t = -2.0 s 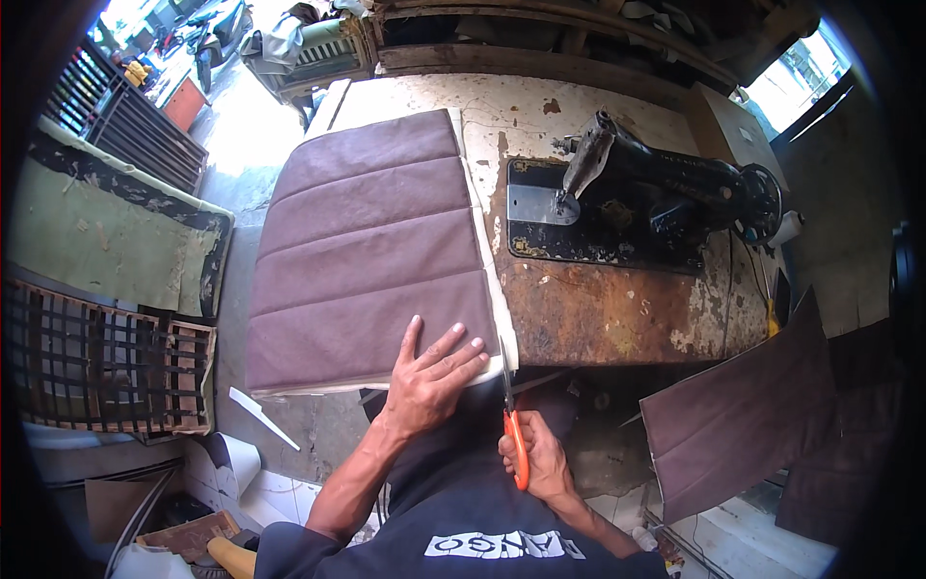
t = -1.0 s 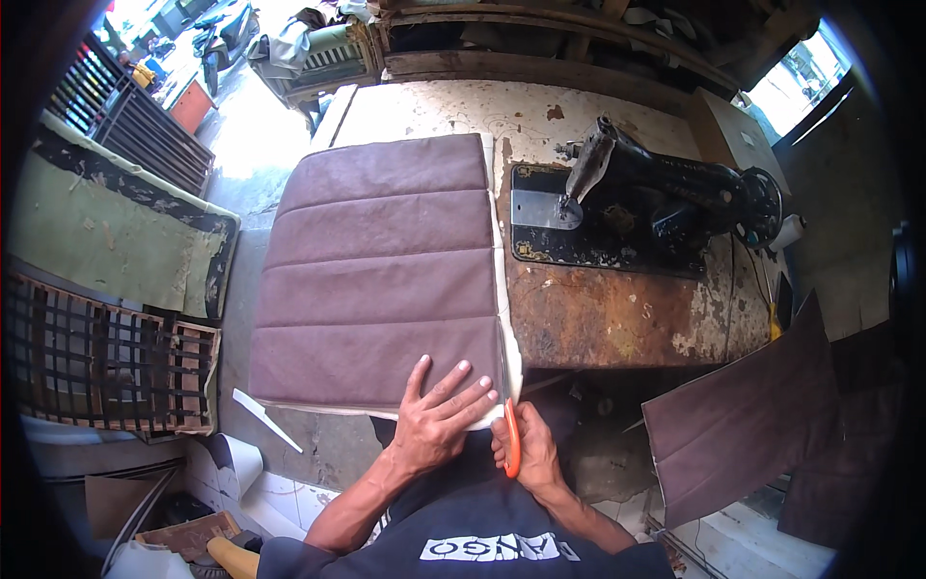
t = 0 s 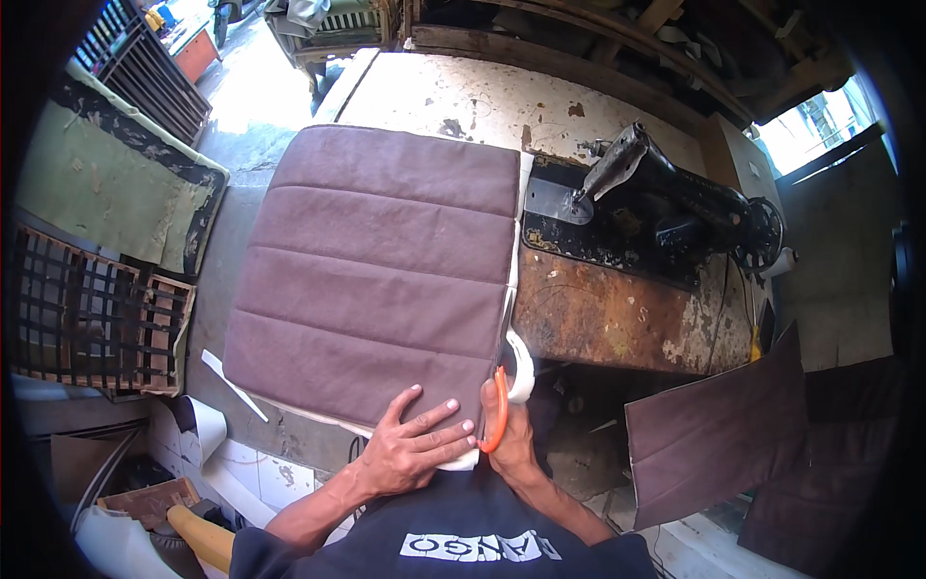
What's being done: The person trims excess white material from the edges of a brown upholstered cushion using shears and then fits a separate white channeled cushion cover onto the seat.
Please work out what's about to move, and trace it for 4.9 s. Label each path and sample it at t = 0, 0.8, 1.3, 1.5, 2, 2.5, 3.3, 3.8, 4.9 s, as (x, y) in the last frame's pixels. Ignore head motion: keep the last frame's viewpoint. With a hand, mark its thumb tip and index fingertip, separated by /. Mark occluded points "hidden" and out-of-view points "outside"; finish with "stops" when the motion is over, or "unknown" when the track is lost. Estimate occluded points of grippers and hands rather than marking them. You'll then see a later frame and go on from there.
brown quilted cushion cover: (383, 275) (374, 306) (373, 325) (375, 326) (370, 336) (370, 351) (372, 360) (386, 359) (377, 203)
orange-handled shears: (499, 382) (504, 371) (500, 378) (501, 377) (501, 380) (491, 366) (492, 361) (519, 354) (531, 381)
white foam trim strip: (518, 340) (564, 339) (585, 343) (588, 344) (583, 344) (551, 325) (513, 234) (478, 346) hidden
left hand: (432, 456)/(473, 442) (415, 489)/(455, 487) (392, 503)/(414, 499) (375, 505)/(407, 505) (389, 495)/(436, 448) (488, 244)/(470, 234) (483, 279)/(467, 267) (326, 124)/(303, 118) (431, 135)/(422, 110)
right hand: (485, 385)/(479, 402) (489, 371)/(485, 378) (491, 379)/(482, 395) (488, 379)/(479, 401) (479, 386)/(492, 385) (459, 377)/(488, 356) (468, 375)/(482, 358) (503, 380)/(524, 372) (527, 409)/(544, 394)

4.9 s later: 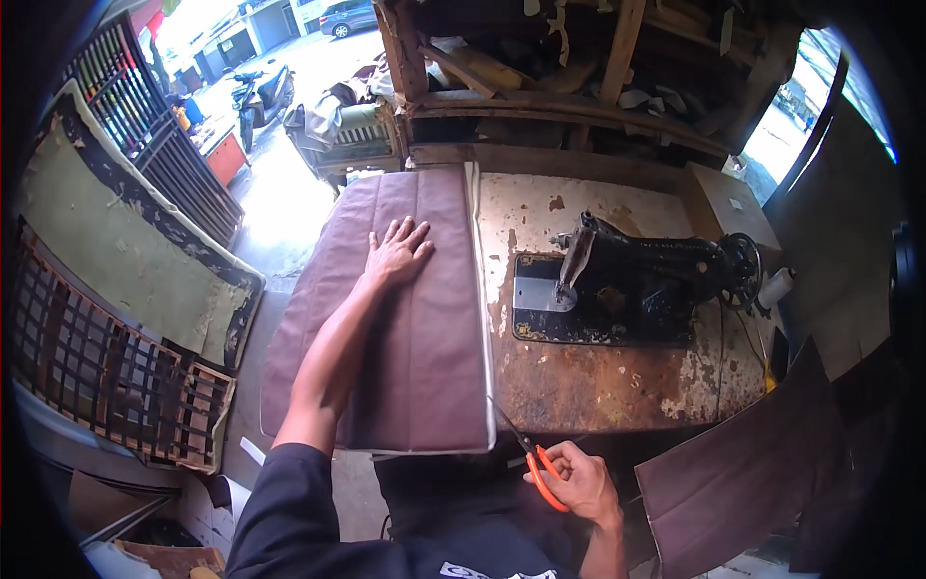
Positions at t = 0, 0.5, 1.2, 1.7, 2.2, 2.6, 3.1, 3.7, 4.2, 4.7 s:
brown quilted cushion cover: (394, 311) (390, 305) (393, 315) (393, 306) (402, 309) (398, 309) (405, 331) (405, 337) (416, 344) (425, 344)
orange-handled shears: (532, 455) (547, 483) (515, 492) (537, 499) (539, 501) (539, 490) (534, 541) (512, 479) stops
long white foam trim strip: (482, 297) (484, 288) (482, 301) (481, 306) (500, 318) (501, 317) (518, 383) (515, 385) (525, 404) (538, 407)
left hand: (432, 248)/(424, 225) (485, 397)/(491, 351) (471, 450)/(487, 406) (506, 416)/(508, 413) (533, 429)/(535, 426) (544, 438)/(543, 437) (562, 502)/(572, 493) (569, 545)/(577, 532) (575, 521)/(591, 503) (582, 533)/(606, 514)
right hand: (529, 478)/(547, 464) (541, 498)/(542, 492) (500, 506)/(511, 495) (517, 519)/(538, 500) (518, 516)/(542, 499) (516, 504)/(539, 485) (517, 521)/(525, 499) (493, 500)/(505, 468) (518, 535)/(532, 504) (512, 536)/(529, 506)

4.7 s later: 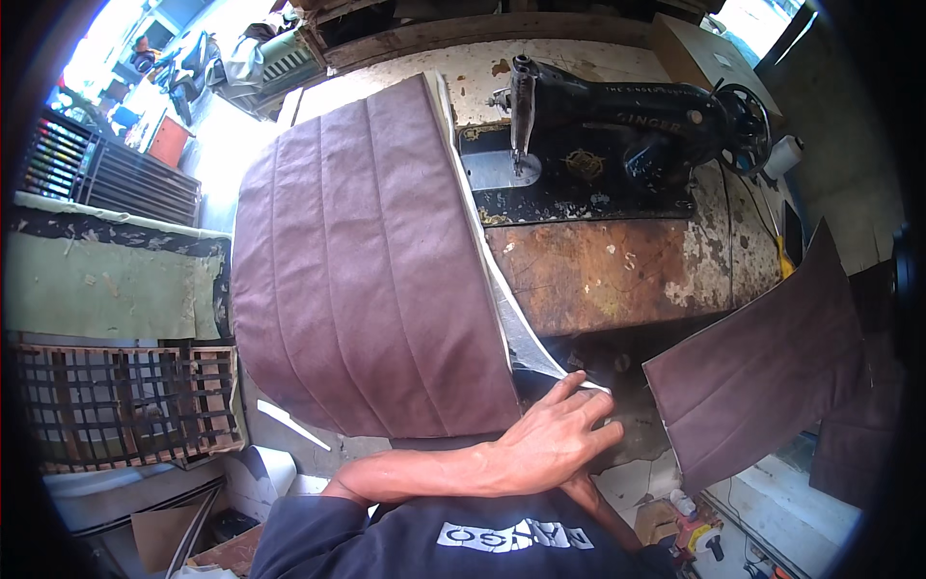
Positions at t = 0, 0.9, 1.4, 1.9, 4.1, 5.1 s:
brown quilted cushion cover: (365, 261) (362, 256) (360, 255) (359, 262) (345, 327) (359, 347)
orange-handled shears: (510, 393) (510, 396) (500, 383) (494, 375) (497, 382) (494, 375)
long white foam trim strip: (506, 311) (509, 323) (508, 331) (502, 333) (483, 273) (495, 276)
left hand: (586, 456)/(611, 433) (586, 491)/(607, 477) (606, 522)/(606, 517) (613, 555)/(618, 548) (459, 347)/(445, 291) (469, 329)/(455, 268)
right hand: (517, 454)/(531, 417) (481, 412)/(505, 391) (477, 399)/(493, 383) (470, 383)/(483, 377) (476, 391)/(491, 394) (471, 382)/(480, 379)

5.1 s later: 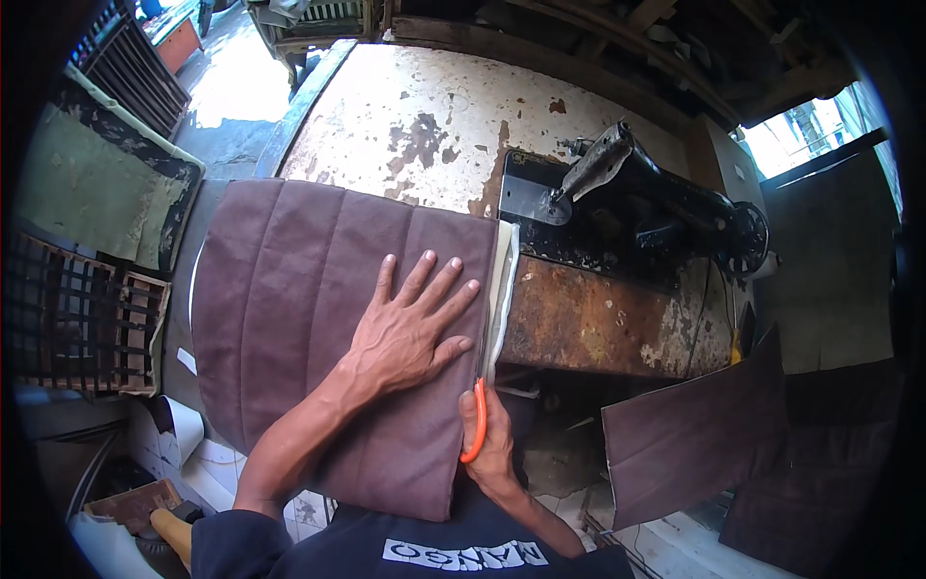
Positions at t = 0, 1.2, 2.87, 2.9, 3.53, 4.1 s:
brown quilted cushion cover: (347, 330) (337, 369) (311, 173) (311, 205) (375, 187) (366, 222)
orange-handled shears: (480, 391) (480, 383) (460, 391) (462, 401) (508, 433) (527, 423)
long white foam trim strip: (502, 297) (498, 327) hidden hidden hidden hidden
left hand: (469, 341)/(472, 278) (465, 355)/(474, 298) (387, 30)/outside (382, 79)/(364, 30) (500, 135)/(498, 128) (424, 399)/(442, 392)
right hand: (463, 393)/(460, 391) (464, 387)/(457, 395) (466, 381)/(481, 372) (457, 393)/(476, 385) (513, 455)/(516, 430) (537, 459)/(532, 422)

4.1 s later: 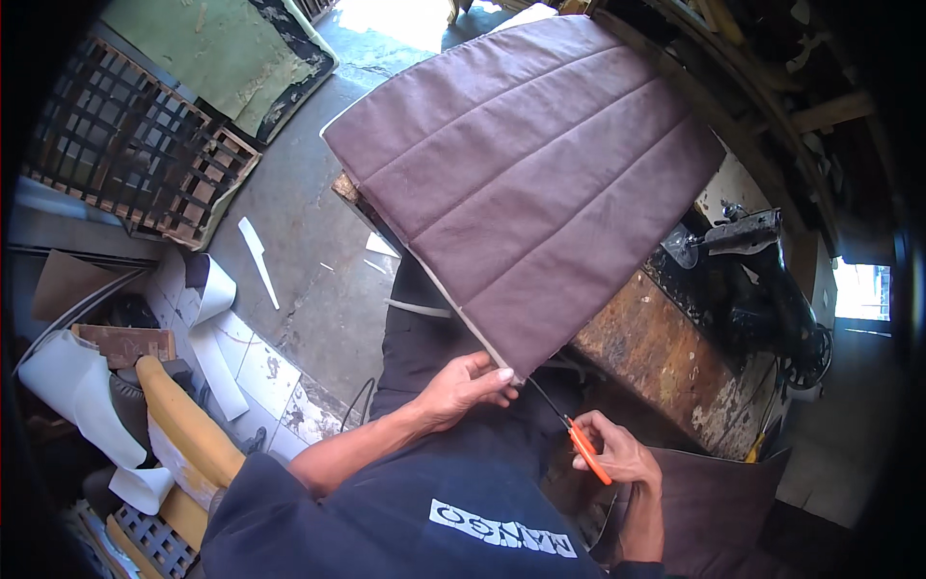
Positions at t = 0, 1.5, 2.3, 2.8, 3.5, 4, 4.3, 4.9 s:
brown quilted cushion cover: (524, 181) (514, 193) (507, 195) (507, 202) (496, 202) (488, 207) (485, 210) (482, 214)
orange-handled shears: (573, 430) (520, 413) (503, 405) (543, 433) (505, 402) (491, 393) (483, 389) (463, 375)
thin white foam trim strip: (475, 333) (449, 339) (452, 350) (456, 355) (457, 361) (451, 369) (448, 368) (438, 367)
left hand: (506, 368)/(518, 368) (501, 400)/(504, 401) (491, 429)/(492, 429) (457, 363)/(462, 331) (459, 373)/(463, 379) (452, 386)/(459, 389) (452, 395)/(460, 393) (446, 406)/(457, 396)
right hand: (567, 467)/(576, 432) (513, 448)/(526, 412) (497, 433)/(519, 417) (542, 470)/(551, 439) (500, 434)/(511, 405) (484, 430)/(495, 397) (476, 423)/(484, 394) (456, 408)/(464, 382)

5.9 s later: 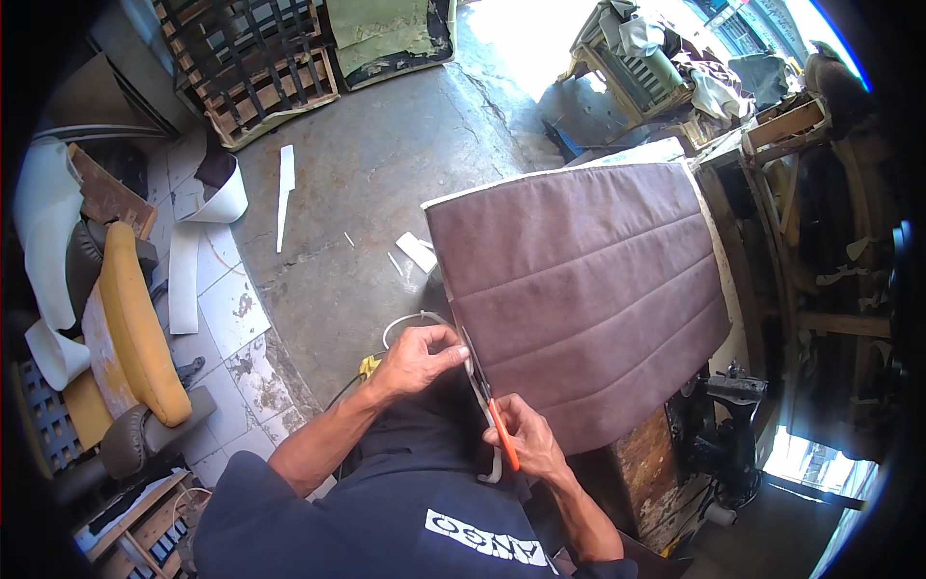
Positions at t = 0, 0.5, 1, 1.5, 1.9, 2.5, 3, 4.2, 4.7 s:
brown quilted cushion cover: (582, 297) (577, 296) (573, 307) (571, 306) (573, 307) (576, 308) (592, 305) (590, 258) (597, 262)
orange-handled shears: (492, 405) (483, 390) (477, 387) (469, 373) (465, 368) (456, 370) (572, 433) (646, 300) (635, 325)
thin white foam trim strip: (470, 369) (462, 389) (433, 386) (399, 389) (393, 396) (373, 392) (496, 318) stops
left hand: (468, 352)/(460, 357) (462, 377)/(463, 379) (447, 342)/(450, 339) (442, 331)/(440, 336) (438, 347)/(437, 351) (392, 328)/(392, 328) (424, 260)/(441, 267) (486, 363)/(486, 357) (460, 258)/(464, 280)
right hand: (478, 432)/(492, 414) (468, 415)/(479, 397) (464, 409)/(473, 401) (457, 398)/(467, 389) (451, 389)/(463, 382) (442, 391)/(459, 390) (542, 474)/(587, 425) (629, 313)/(664, 300) (616, 340)/(654, 324)

